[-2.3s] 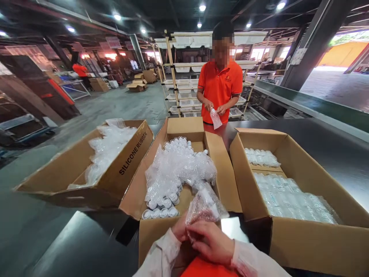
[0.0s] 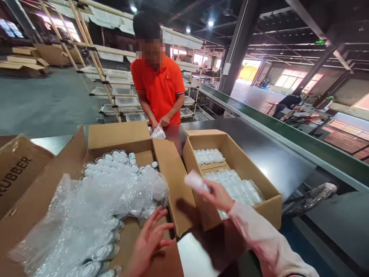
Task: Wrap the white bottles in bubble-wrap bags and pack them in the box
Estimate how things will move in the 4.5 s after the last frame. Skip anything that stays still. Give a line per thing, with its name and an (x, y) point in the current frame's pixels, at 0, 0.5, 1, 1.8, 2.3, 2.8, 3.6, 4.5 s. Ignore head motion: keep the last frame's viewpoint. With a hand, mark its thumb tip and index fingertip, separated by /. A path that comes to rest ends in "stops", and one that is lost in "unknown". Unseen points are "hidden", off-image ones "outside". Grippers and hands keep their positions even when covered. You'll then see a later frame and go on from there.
white bottle: hidden hidden hidden hidden hidden (123, 249) (163, 239) (163, 227)
bubble-wrap bag: hidden hidden hidden (139, 221) (163, 200) (186, 220) (182, 223) (174, 215)
right hand: (201, 192)/(199, 183) (208, 169)/(207, 172) unknown

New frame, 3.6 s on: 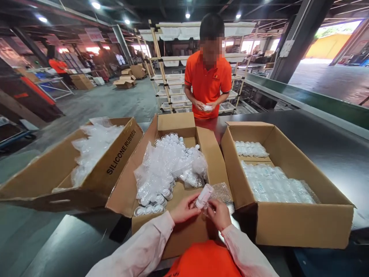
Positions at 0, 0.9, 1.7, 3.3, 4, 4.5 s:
white bottle: (204, 197) (205, 188) (201, 185) (200, 202) (197, 199) (194, 196)
bubble-wrap bag: (218, 196) (213, 182) (203, 176) (201, 204) (197, 186) (197, 189)
left hand: (201, 213)/(207, 193) (209, 200)/(208, 198) (205, 194)/(205, 187) (204, 212)/(204, 202) (200, 194)/(199, 186) (194, 197)/(201, 192)
right hand: (209, 207)/(206, 203) (210, 209)/(202, 205) (214, 198)/(212, 192) (205, 202)/(204, 182) (207, 197)/(202, 186) (209, 194)/(209, 189)

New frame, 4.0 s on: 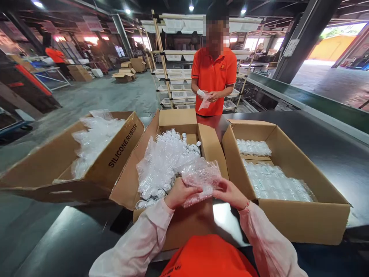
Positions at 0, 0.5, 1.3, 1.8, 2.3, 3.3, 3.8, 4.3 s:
white bottle: (201, 194) (198, 191) (225, 181) hidden hidden hidden hidden hidden
bubble-wrap bag: (201, 181) (201, 184) (225, 181) hidden hidden hidden hidden hidden
bubble-wrap bag: hidden hidden hidden hidden (199, 162) (198, 172) (204, 185) (230, 154)
left hand: (204, 189)/(203, 181) (199, 191)/(204, 187) (220, 175)/(217, 173) (197, 173)/(193, 172) (200, 165)/(200, 156) (196, 172)/(189, 174) (198, 179)/(194, 179) (187, 182)/(185, 182)
right hand: (211, 192)/(205, 182) (213, 190)/(213, 185) (228, 182)/(222, 178) unknown

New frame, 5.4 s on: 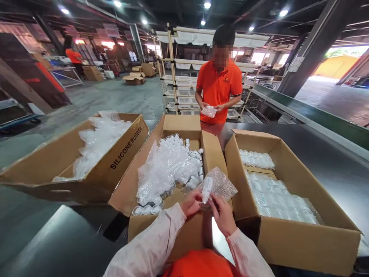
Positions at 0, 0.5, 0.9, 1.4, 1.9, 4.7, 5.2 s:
white bottle: (206, 189) (208, 188) (216, 199) (210, 212) (214, 217) hidden hidden
bubble-wrap bag: (218, 187) (214, 187) (211, 200) (208, 198) (212, 231) hidden hidden
right hand: (211, 201)/(208, 194) (204, 212)/(198, 203) (198, 219)/(193, 208) (217, 205)/(219, 214) (220, 214)/(216, 208) unknown

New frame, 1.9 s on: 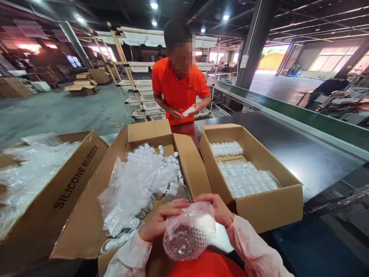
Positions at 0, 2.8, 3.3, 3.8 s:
left hand: (180, 222)/(187, 215) (171, 192)/(173, 197) (169, 196)/(169, 194) (161, 195)/(169, 193)

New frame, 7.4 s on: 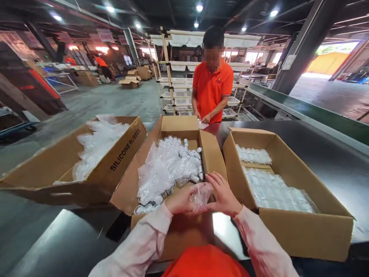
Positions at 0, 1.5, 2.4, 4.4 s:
white bottle: (201, 197) (219, 204) hidden hidden
bubble-wrap bag: (201, 197) (218, 203) hidden hidden
right hand: (202, 209)/(201, 184) (222, 211)/(218, 202) (260, 162)/(260, 166) (221, 191)/(217, 192)

